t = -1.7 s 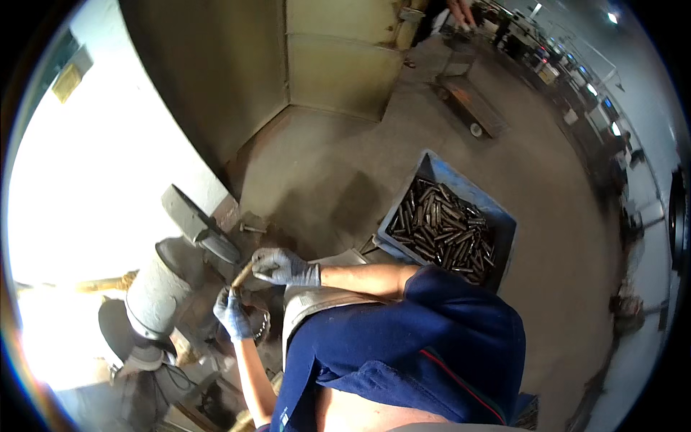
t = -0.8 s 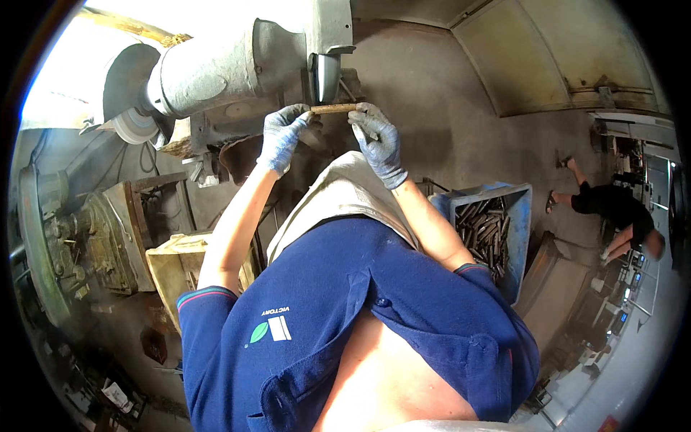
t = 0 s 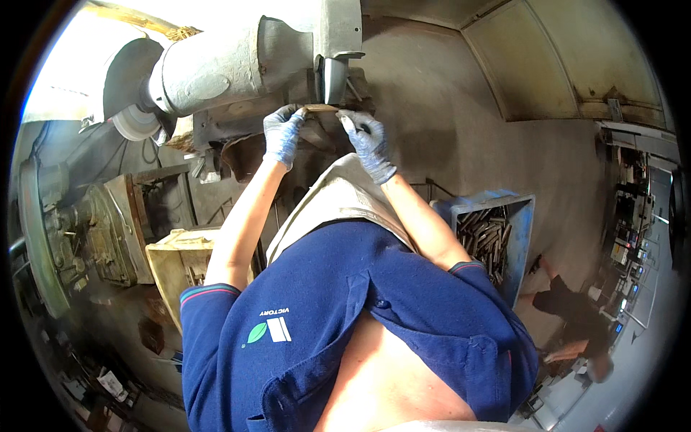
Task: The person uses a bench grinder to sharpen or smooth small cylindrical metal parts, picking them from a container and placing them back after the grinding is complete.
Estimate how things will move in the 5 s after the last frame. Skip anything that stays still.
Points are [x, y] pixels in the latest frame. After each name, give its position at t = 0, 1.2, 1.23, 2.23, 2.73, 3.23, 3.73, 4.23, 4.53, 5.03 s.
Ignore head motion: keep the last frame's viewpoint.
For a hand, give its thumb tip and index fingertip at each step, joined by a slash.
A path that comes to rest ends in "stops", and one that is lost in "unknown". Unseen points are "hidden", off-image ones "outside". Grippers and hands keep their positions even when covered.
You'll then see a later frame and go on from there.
small perforated metal tube: [321, 108] [319, 125] [320, 127] [329, 119] [341, 106] [313, 106] [339, 104] [310, 104] [326, 116] [329, 111]
left hand: [305, 110]/[307, 109] [291, 126]/[296, 124] [291, 126]/[297, 124] [306, 122]/[308, 119] [324, 109]/[327, 105] [296, 108]/[297, 105] [318, 104]/[320, 105] [294, 109]/[294, 105] [302, 126]/[301, 115] [305, 119]/[306, 113]
right hand: [343, 120]/[341, 115] [340, 156]/[342, 136] [341, 158]/[343, 137] [354, 140]/[350, 128] [362, 121]/[362, 114] [334, 116]/[334, 113] [356, 110]/[358, 125] [334, 114]/[330, 113] [351, 142]/[348, 125] [352, 135]/[350, 122]

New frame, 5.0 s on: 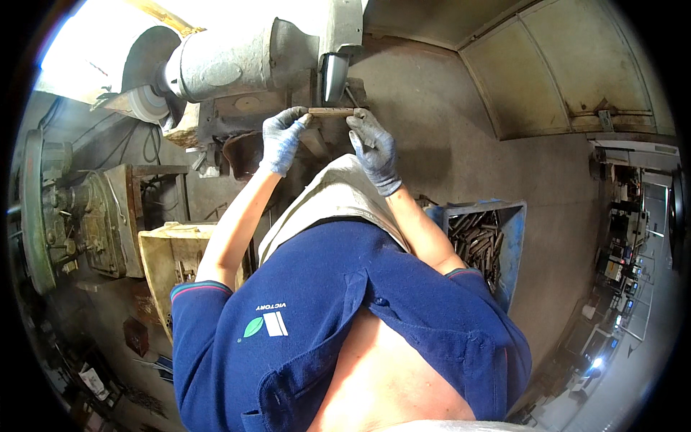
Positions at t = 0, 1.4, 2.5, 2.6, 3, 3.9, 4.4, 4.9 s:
small perforated metal tube: [330, 111] [314, 106] [358, 85] [375, 90] [430, 136] hidden hidden hidden
left hand: [307, 118]/[309, 113] [300, 109]/[303, 107] [266, 136]/[269, 134] [274, 134]/[278, 130] [266, 163]/[269, 160] [276, 171]/[278, 170] [182, 269]/[179, 264] [198, 255]/[198, 254]
right hand: [351, 134]/[349, 121] [340, 114]/[337, 112] [401, 77]/[369, 81] [411, 81]/[373, 80] [476, 170]/[460, 160] [467, 175]/[459, 175] [393, 131]/[391, 143] [370, 142]/[373, 150]

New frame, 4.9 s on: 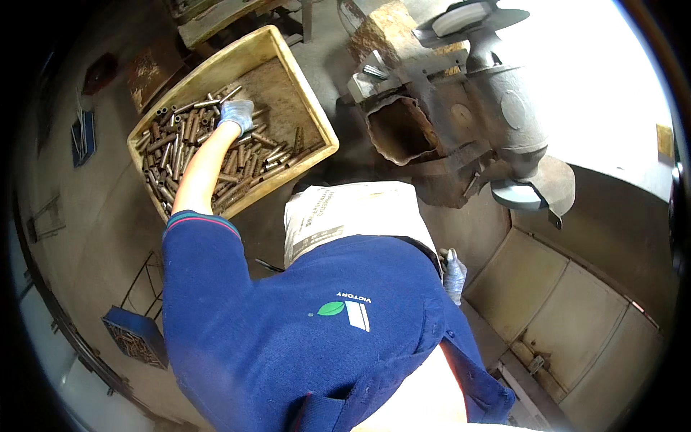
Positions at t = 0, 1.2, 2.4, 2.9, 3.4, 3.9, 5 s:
small perforated metal tube: hidden [483, 208] [480, 194] [474, 178] [478, 192] [473, 174] [491, 203]
left hand: [244, 116]/[244, 114] [474, 191]/[476, 186] [474, 184]/[476, 182] [468, 165]/[468, 164] [472, 176]/[471, 176] [462, 155]/[463, 155] [480, 184]/[480, 182]
right hand: [453, 251]/[443, 252] [478, 227]/[484, 223] [482, 214]/[480, 208] [480, 200]/[476, 195] [485, 210]/[476, 206] [482, 195]/[474, 190] [480, 229]/[491, 224]

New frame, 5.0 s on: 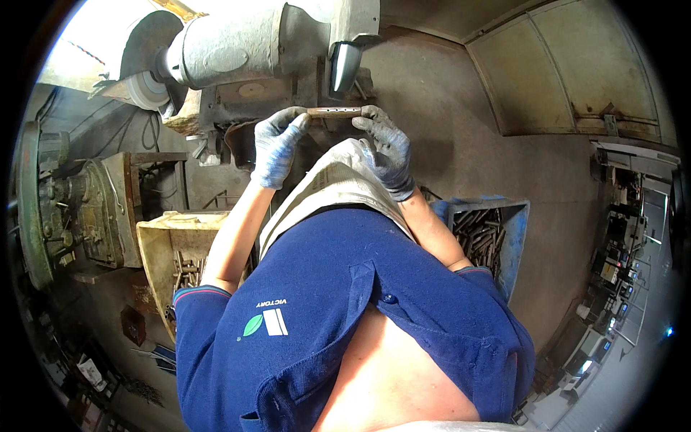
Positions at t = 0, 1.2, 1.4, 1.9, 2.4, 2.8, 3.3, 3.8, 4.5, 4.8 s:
small perforated metal tube: [334, 111] [334, 96] [323, 96] [334, 97] [331, 105] [376, 124] hidden hidden hidden hidden
left hand: [304, 117]/[307, 113] [318, 98]/[320, 96] [308, 99]/[309, 97] [318, 96]/[320, 96] [308, 110]/[310, 105] [349, 123]/[351, 114] [325, 136]/[329, 133] [195, 210]/[194, 206] [210, 285]/[208, 283] [209, 280]/[209, 278]
right hand: [354, 141]/[357, 123] [355, 110]/[353, 105] [346, 108]/[343, 103] [355, 106]/[350, 108] [347, 132]/[352, 114] [380, 163]/[395, 139] [493, 249]/[489, 248] [395, 144]/[401, 152] [301, 82]/[310, 84] [312, 88]/[319, 90]

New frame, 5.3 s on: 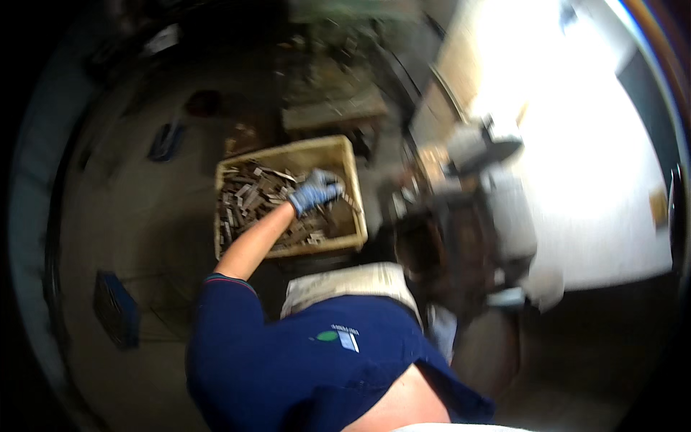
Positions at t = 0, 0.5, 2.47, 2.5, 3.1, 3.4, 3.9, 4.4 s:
small perforated metal tube: [348, 200] [451, 265] [478, 306] [478, 307] [477, 296] [474, 286] [474, 294] [473, 294]
left hand: [344, 189]/[343, 192] [450, 249]/[456, 245] [470, 294]/[472, 294] [471, 294]/[472, 294] [471, 286]/[473, 287] [469, 276]/[471, 276] [470, 281]/[470, 283] [464, 280]/[467, 278]
right hand: [428, 311]/[428, 309] [454, 287]/[450, 281] [473, 326]/[475, 321] [473, 325]/[475, 321] [478, 314]/[475, 312] [476, 304]/[470, 303] [475, 310]/[468, 309] [462, 313]/[472, 309]

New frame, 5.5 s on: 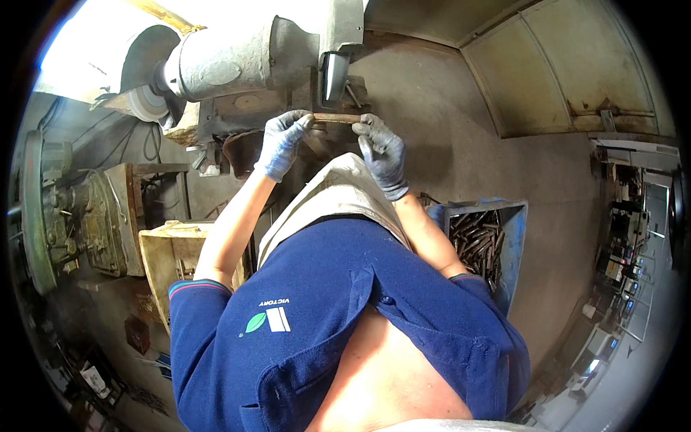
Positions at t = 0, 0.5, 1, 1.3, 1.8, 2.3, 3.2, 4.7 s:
small perforated metal tube: [336, 118] [333, 113] [341, 106] [317, 104] [334, 106] [332, 120] hidden hidden
left hand: [310, 121]/[314, 119] [309, 120]/[311, 115] [323, 107]/[325, 105] [301, 106]/[303, 104] [315, 105]/[317, 105] [308, 127]/[309, 120] [327, 188]/[327, 184] [185, 260]/[184, 263]
right hand: [358, 137]/[357, 126] [354, 131]/[353, 122] [361, 117]/[359, 115] [338, 114]/[336, 111] [352, 110]/[348, 118] [348, 143]/[353, 126] [485, 271]/[487, 269] [378, 187]/[378, 183]

